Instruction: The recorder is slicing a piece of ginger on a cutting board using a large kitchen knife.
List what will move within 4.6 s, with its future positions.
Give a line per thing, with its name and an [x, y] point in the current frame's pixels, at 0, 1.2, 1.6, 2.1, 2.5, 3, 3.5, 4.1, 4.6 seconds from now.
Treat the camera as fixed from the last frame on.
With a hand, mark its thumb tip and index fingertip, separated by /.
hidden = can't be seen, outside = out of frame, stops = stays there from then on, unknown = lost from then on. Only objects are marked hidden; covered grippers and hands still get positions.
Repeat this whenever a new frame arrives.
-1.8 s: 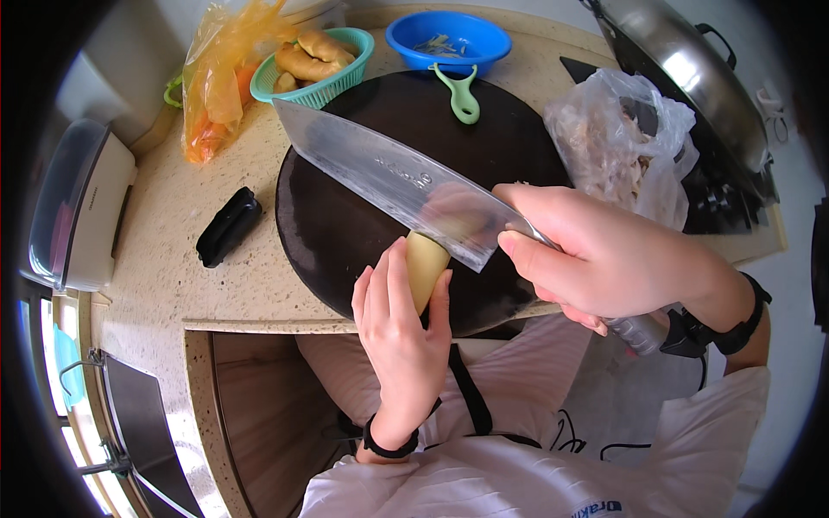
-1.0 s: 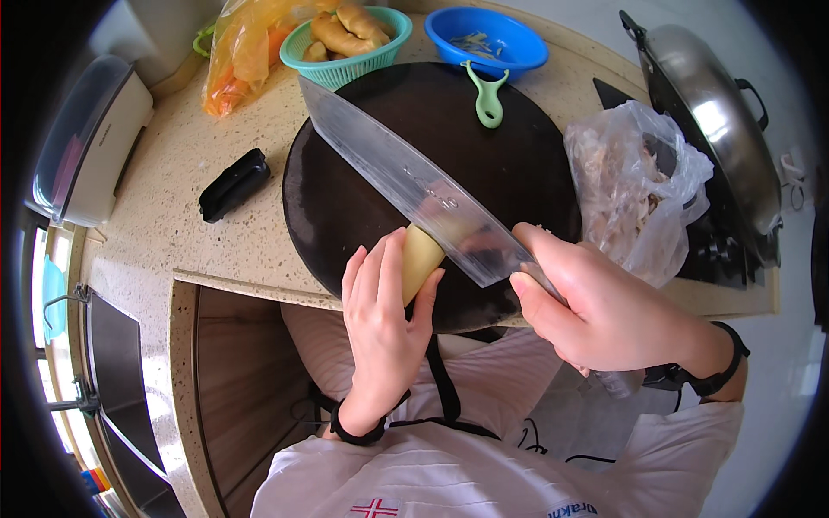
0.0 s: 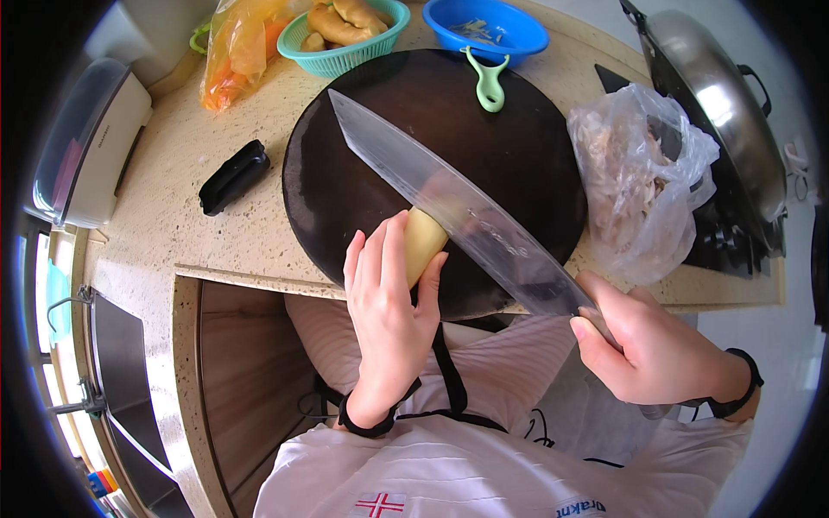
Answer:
large steel kitchen knife: [466, 214] [398, 173] [428, 118] [524, 107] [456, 154] [436, 163] [432, 166] [449, 182] [449, 179]
peeled ginger chunk: [422, 242] [420, 245] [419, 245] [409, 221] stops
left hand: [431, 257]/[402, 214] [434, 257]/[402, 215] [431, 255]/[398, 214] [422, 231]/[388, 192] [423, 238]/[388, 194] [422, 239]/[392, 194] [423, 237]/[391, 194] [425, 240]/[392, 194] [420, 244]/[396, 195]
right hand: [571, 341]/[563, 306] [475, 246]/[491, 244] [517, 178]/[521, 174] [613, 207]/[623, 235] [585, 258]/[561, 233] [566, 264]/[535, 198] [559, 261]/[524, 197] [579, 286]/[543, 222] [558, 315]/[556, 290]

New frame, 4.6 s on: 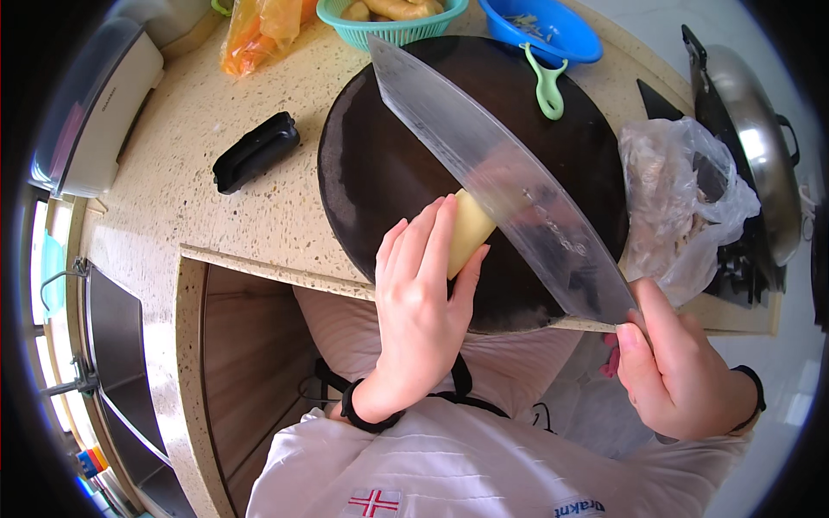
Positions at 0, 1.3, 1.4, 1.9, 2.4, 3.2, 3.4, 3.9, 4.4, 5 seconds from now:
large steel kitchen knife: [518, 192] [473, 155] [482, 157] [507, 180] [500, 178] [489, 165] [483, 165] [463, 151] [612, 104] [622, 149]
peeled ginger chunk: [468, 229] [465, 233] [467, 232] [467, 232] [462, 233] [460, 232] [459, 233] [458, 233] stops
left hand: [468, 250]/[454, 198] [466, 247]/[448, 196] [466, 246]/[447, 196] [465, 246]/[449, 196] [459, 245]/[445, 196] [460, 241]/[443, 194] [460, 242]/[445, 194] [461, 241]/[441, 197] [461, 235]/[439, 184] [471, 192]/[495, 173]
right hand: [610, 346]/[610, 321] [575, 256]/[550, 188] [586, 270]/[559, 202] [610, 303]/[590, 232] [586, 287]/[568, 242] [564, 258]/[551, 243] [548, 245]/[552, 251] [520, 209]/[515, 202] [671, 205]/[649, 209] [641, 253]/[628, 273]

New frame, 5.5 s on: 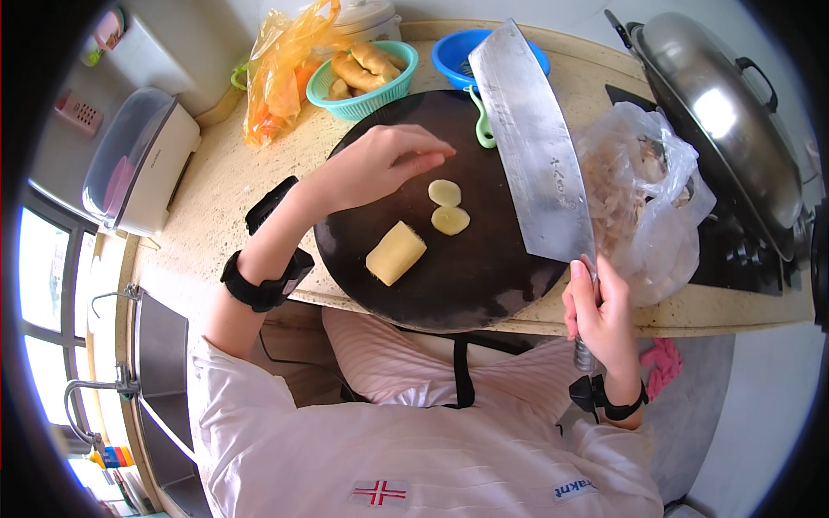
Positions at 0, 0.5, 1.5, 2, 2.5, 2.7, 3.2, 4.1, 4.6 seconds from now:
large steel kitchen knife: [539, 155] [529, 161] [529, 166] [458, 195] [354, 267] [365, 251] [365, 259] [366, 255] [369, 252]
peeled ginger chunk: [395, 253] [395, 253] [395, 253] [401, 251] [404, 247] [407, 243] stops
left hand: [438, 162]/[452, 152] [538, 484]/[593, 396] [476, 394]/[472, 344] [414, 265]/[389, 224] [404, 279]/[386, 240] [393, 288]/[383, 259] [392, 289]/[383, 265] [393, 291]/[387, 276] [394, 292]/[392, 272]
right hand: [572, 268]/[563, 270] [564, 280]/[559, 260] [552, 282]/[551, 265] [509, 347]/[511, 300] [486, 392]/[455, 345] [488, 386]/[462, 335] [481, 392]/[449, 337] [484, 390]/[456, 337] [487, 383]/[459, 327]

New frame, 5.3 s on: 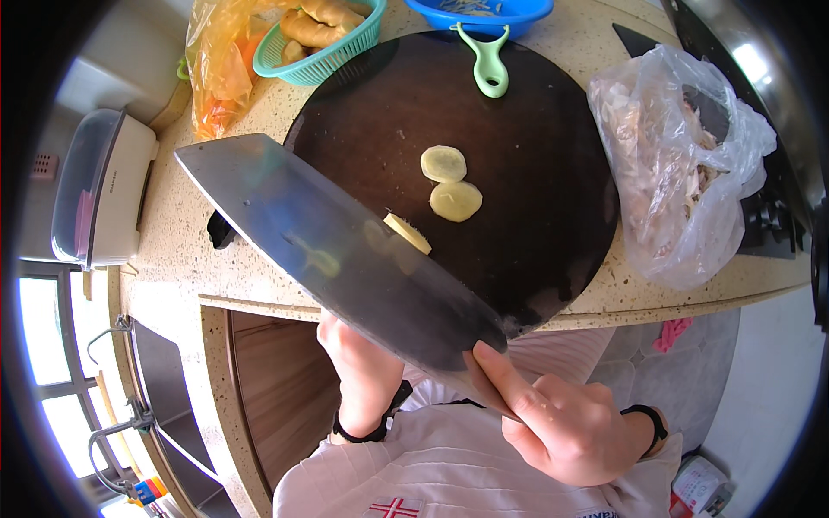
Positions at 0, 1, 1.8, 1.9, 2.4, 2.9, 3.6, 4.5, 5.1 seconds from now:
large steel kitchen knife: [350, 265] [360, 253] [347, 246] [346, 245] [330, 236] [352, 272] [335, 247] [341, 235] [379, 230]
peeled ginger chunk: [405, 234] [407, 240] [405, 251] [405, 253] [403, 246] [398, 254] [398, 255] [399, 251] [384, 277]
left hand: [390, 302]/[383, 284] [399, 300]/[381, 276] [392, 315]/[373, 279] [391, 325]/[376, 282] [391, 319]/[371, 288] [387, 318]/[365, 293] [389, 314]/[368, 293] [393, 305]/[364, 284] [405, 291]/[371, 248]
right hand: [527, 406]/[495, 363] [516, 406]/[480, 350] [525, 415]/[486, 333] [526, 419]/[483, 330] [514, 406]/[467, 315] [534, 435]/[495, 338] [522, 418]/[476, 313] [525, 396]/[472, 301] [531, 377]/[490, 295]

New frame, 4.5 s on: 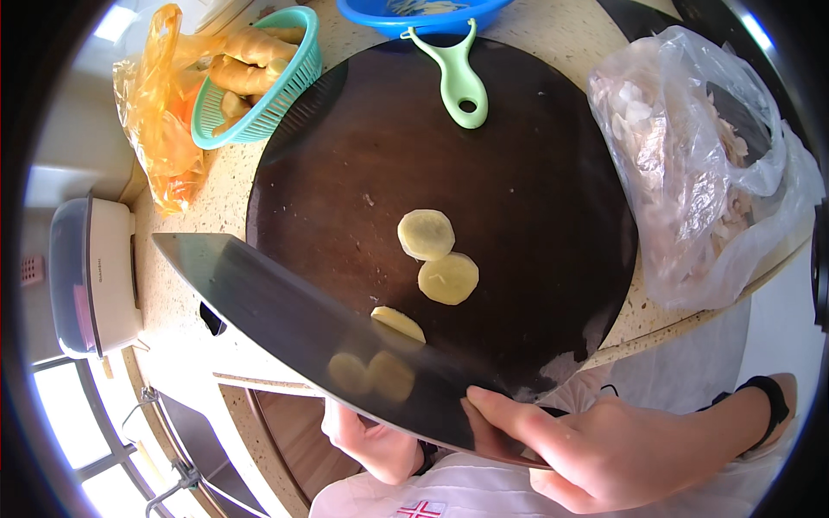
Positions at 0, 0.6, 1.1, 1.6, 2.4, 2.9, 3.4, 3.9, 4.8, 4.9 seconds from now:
large steel kitchen knife: [330, 347] [369, 331] [381, 334] [349, 311] [464, 173] [454, 281] [322, 369] [316, 382] [325, 378] [328, 380]
peeled ginger chunk: [396, 326] [391, 362] [393, 370] [399, 369] [397, 340] [397, 339] [398, 314] stops
round ginger slice: hidden [411, 314] [411, 314] [416, 300] [452, 256] stops
left hand: [403, 375]/[369, 362] [412, 360]/[367, 331] [412, 366]/[373, 335] [426, 356]/[376, 333] [415, 338]/[368, 318] [415, 336]/[368, 316] [418, 352]/[366, 316] [428, 364]/[372, 321] [428, 370]/[373, 327] [431, 371]/[379, 330]
right hand: [541, 469]/[480, 401] [546, 454]/[499, 388] [560, 470]/[511, 393] [526, 446]/[469, 364] [621, 366]/[576, 270] [591, 435]/[569, 381] [535, 445]/[494, 422] [529, 440]/[495, 421] [525, 439]/[498, 422] [524, 441]/[505, 422]

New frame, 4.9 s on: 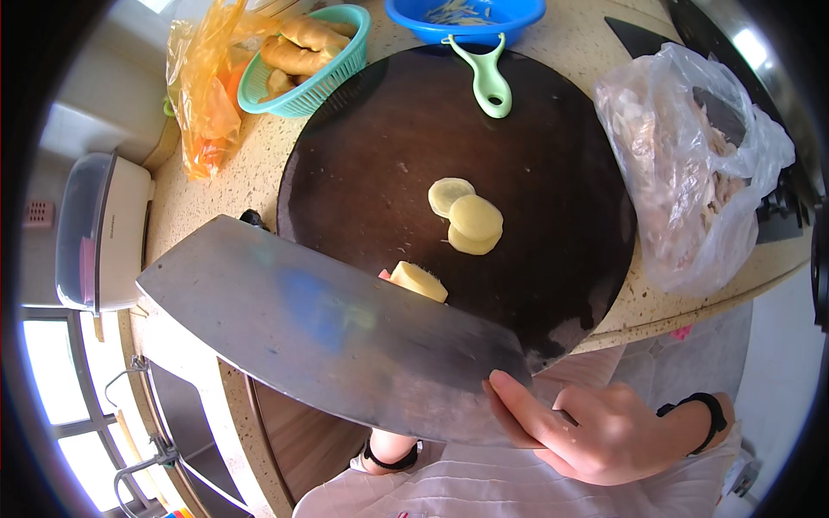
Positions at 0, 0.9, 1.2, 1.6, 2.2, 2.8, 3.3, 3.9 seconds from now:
large steel kitchen knife: [339, 334] [343, 305] [315, 290] [364, 299] [344, 284] [372, 264] [411, 281] [375, 262]
peeled ginger chunk: [418, 282] [431, 293] [434, 290] [431, 288] [433, 293] [422, 325] [422, 323] [432, 335]
left hand: [439, 346]/[393, 298] [436, 354]/[408, 319] [437, 349]/[412, 325] [437, 339]/[409, 317] [432, 339]/[412, 322] [443, 327]/[401, 292] [443, 325]/[401, 287] [452, 331]/[408, 292]
right hand: [530, 416]/[515, 388] [545, 440]/[489, 352] [530, 425]/[458, 336] [569, 436]/[521, 358] [550, 420]/[488, 337] [541, 390]/[488, 315] [584, 428]/[552, 357] [543, 410]/[497, 321]

